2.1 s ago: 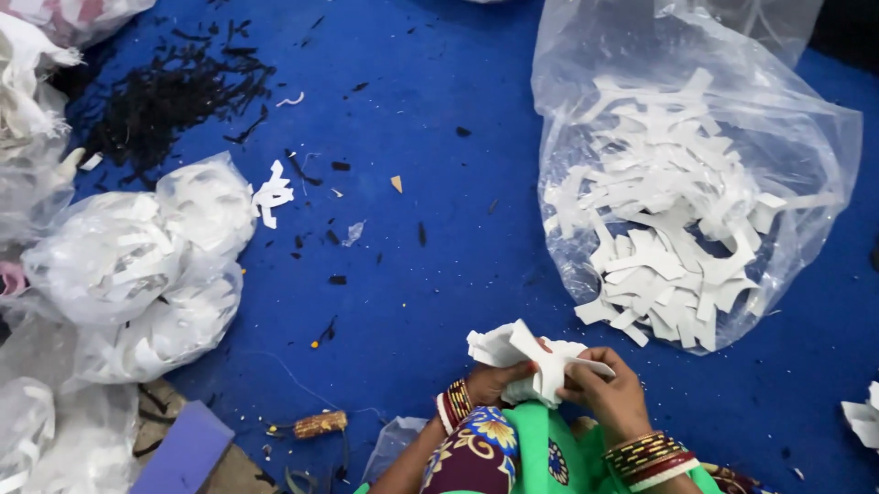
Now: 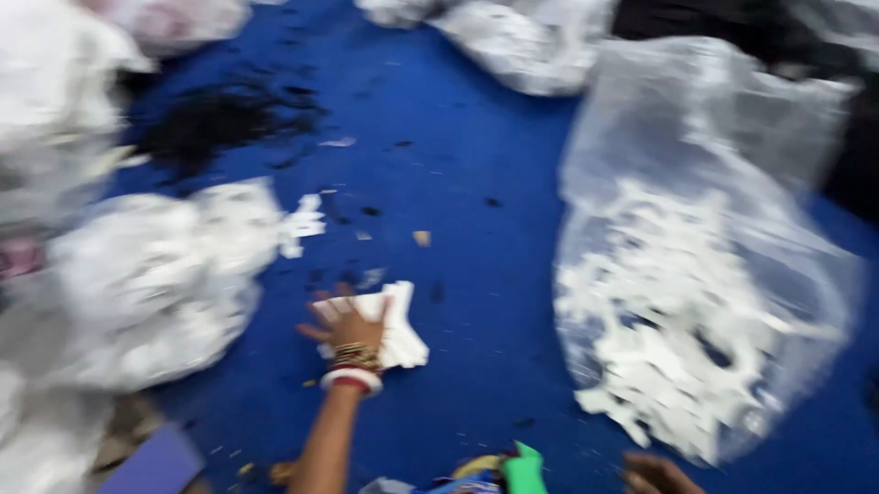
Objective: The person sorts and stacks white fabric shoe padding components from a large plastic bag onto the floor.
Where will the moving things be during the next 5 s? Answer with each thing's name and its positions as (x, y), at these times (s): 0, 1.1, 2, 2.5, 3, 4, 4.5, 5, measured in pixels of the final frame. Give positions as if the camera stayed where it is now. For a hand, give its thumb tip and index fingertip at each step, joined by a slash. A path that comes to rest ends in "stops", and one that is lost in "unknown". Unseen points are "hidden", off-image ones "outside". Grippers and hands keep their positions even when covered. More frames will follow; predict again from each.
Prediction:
thick stack of white Y-shaped pads: (380, 327) (426, 323) stops
small stack of white Y-shaped pads: hidden hidden (659, 454) (599, 446) (568, 442) (567, 446) (562, 436) (562, 420)
loose bunch of white Y-shaped pads: (662, 391) (710, 421) (753, 414) stops
left hand: (392, 299)/(340, 282) (586, 451)/(590, 419) (609, 473)/(622, 459) (596, 432)/(621, 431) (559, 418)/(582, 430) (556, 413)/(572, 432) (558, 412)/(568, 424) (557, 403)/(571, 402)

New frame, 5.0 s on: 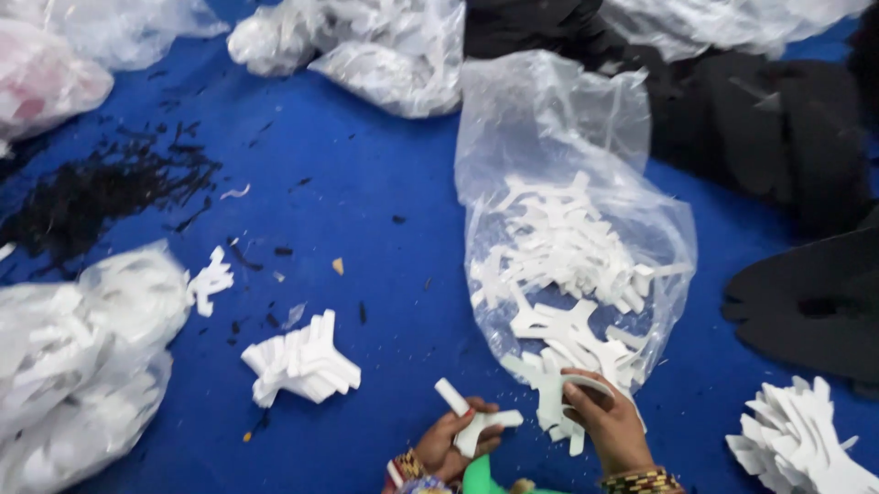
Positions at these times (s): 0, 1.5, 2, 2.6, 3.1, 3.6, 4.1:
white Y-shaped pad: hidden (615, 360) (509, 429) hidden hidden hidden hidden
white Y-shaped pad: hidden hidden hidden (557, 336) (557, 360) (478, 427) hidden
left hand: (467, 407)/(480, 403) (476, 411)/(488, 414) (476, 415)/(498, 406) (468, 410)/(490, 412) (464, 405)/(491, 414) (447, 410)/(483, 410) (463, 416)/(476, 417)
right hand: (569, 390)/(563, 378) (615, 366)/(615, 351) (520, 416)/(513, 406) (538, 339)/(543, 329) (570, 370)/(564, 365) (491, 421)/(490, 416) (519, 388)/(530, 375)

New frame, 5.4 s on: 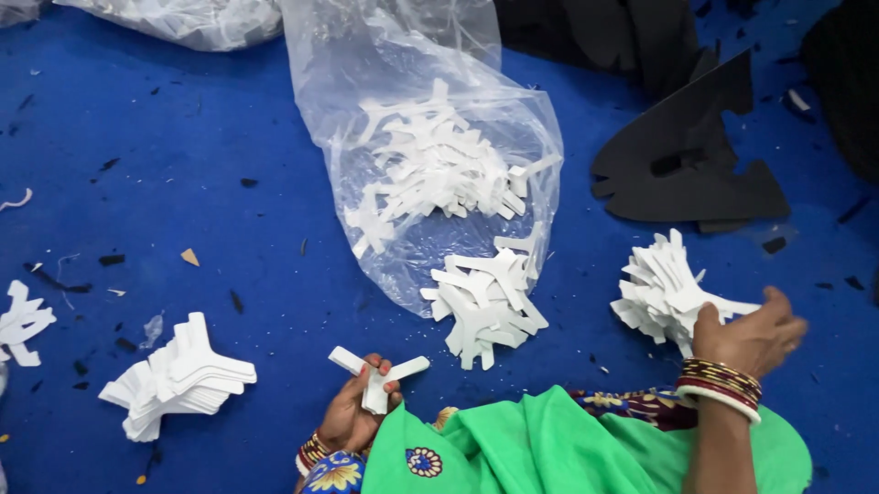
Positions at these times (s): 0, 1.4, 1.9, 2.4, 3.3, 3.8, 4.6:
white Y-shaped pad: hidden (507, 262) (484, 261) (482, 264) (396, 364) (383, 367) hidden
right hand: (698, 307)/(757, 295) (514, 254)/(513, 250) (471, 289)/(469, 275) (468, 293)/(471, 276) (403, 357)/(402, 362) (406, 367)/(417, 375) (506, 313)/(525, 307)

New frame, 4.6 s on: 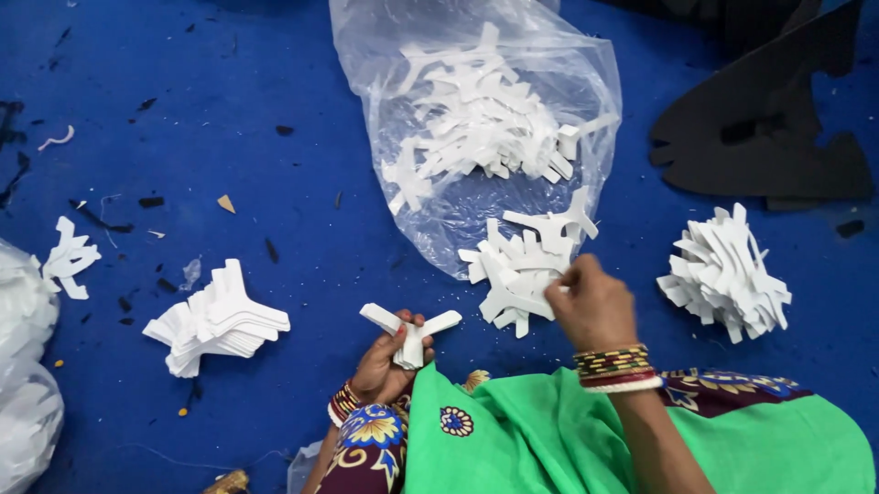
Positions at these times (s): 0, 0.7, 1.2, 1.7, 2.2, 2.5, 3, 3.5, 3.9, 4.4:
small stack of white Y-shaped pads: (411, 336) (413, 334) (408, 335) (404, 340) (402, 342) (403, 341) (404, 342) (392, 348) stops
white Y-shaped pad: (508, 292) (519, 285) (506, 283) (730, 285) (717, 291) (717, 291) (717, 291) (717, 291) (717, 291) hidden
white Y-shaped pad: hidden hidden hidden hidden (553, 233) (545, 228) (430, 327) (439, 331) (782, 286) (723, 283)
left hand: (401, 327)/(411, 319) (402, 327)/(411, 318) (396, 324)/(407, 317) (392, 329)/(403, 321) (392, 332)/(402, 324) (392, 333)/(401, 322) (395, 334)/(404, 316) (375, 325)/(398, 325) stops
right hand: (546, 286)/(565, 282) (538, 285)/(540, 279) (530, 294)/(538, 287) (739, 287)/(767, 275) (534, 242)/(538, 222) (540, 229)/(554, 218) (425, 321)/(433, 311) (461, 330)/(463, 310) (794, 291)/(816, 279) (728, 294)/(748, 290)

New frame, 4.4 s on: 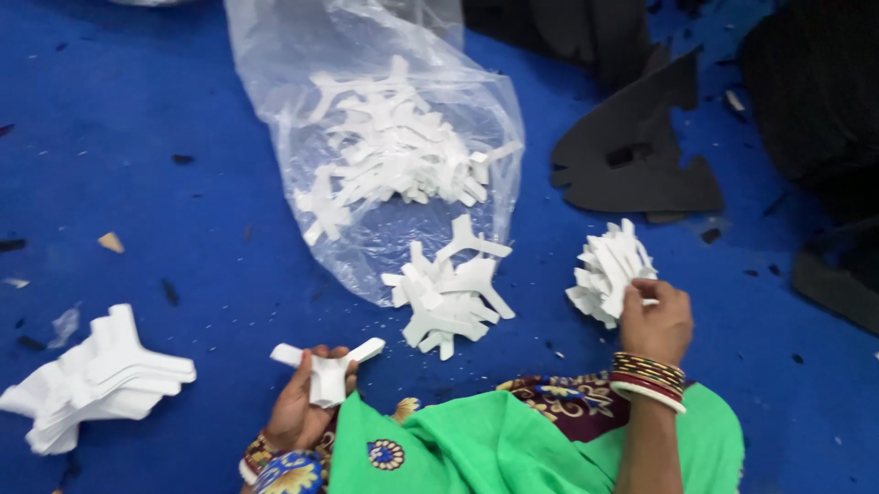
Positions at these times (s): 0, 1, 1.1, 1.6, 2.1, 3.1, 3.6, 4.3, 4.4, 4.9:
white Y-shaped pad: (625, 281) (607, 286) stops
white Y-shaped pad: hidden (413, 268) (375, 335) (335, 365) hidden hidden hidden hidden hidden hidden
white Y-shaped pad: hidden hidden hidden hidden hidden (444, 279) (457, 282) (327, 379) (324, 380) hidden
left hand: (303, 353)/(325, 355) (304, 361)/(329, 355) (307, 361)/(335, 348) (322, 358)/(345, 337) (315, 357)/(332, 350) (323, 368)/(331, 357) (322, 374)/(324, 366) (309, 373)/(333, 352) (308, 374)/(330, 352) (310, 369)/(316, 357)
right hand: (630, 291)/(645, 286) (422, 266)/(413, 259) (382, 324)/(372, 318) (336, 355)/(343, 345) (478, 290)/(469, 270) (442, 291)/(451, 269) (453, 293)/(462, 271) (345, 373)/(335, 364) (337, 370)/(332, 362) (450, 312)/(446, 304)

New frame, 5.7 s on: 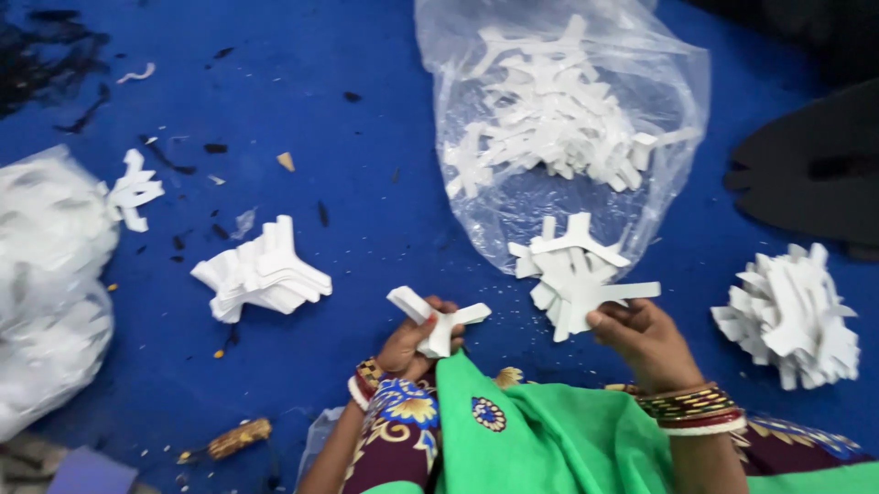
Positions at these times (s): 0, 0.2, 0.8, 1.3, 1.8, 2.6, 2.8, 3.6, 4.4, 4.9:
white Y-shaped pad: (588, 295) (470, 311) (533, 283) (816, 327) (816, 327) (816, 327) hidden hidden hidden hidden
white Y-shaped pad: (578, 239) (578, 239) (578, 239) (578, 239) (585, 241) outside (847, 314) (821, 310) stops
white Y-shaped pad: hidden hidden hidden hidden hidden (589, 285) (589, 285) (574, 284) (508, 290) (443, 318)
right hand: (595, 316)/(603, 302) (486, 331)/(485, 321) (550, 309)/(550, 303) (718, 329)/(716, 315) (591, 256)/(587, 226) outside (842, 322)/(873, 337) (578, 297)/(587, 274) (528, 318)/(520, 299) (454, 333)/(454, 308)

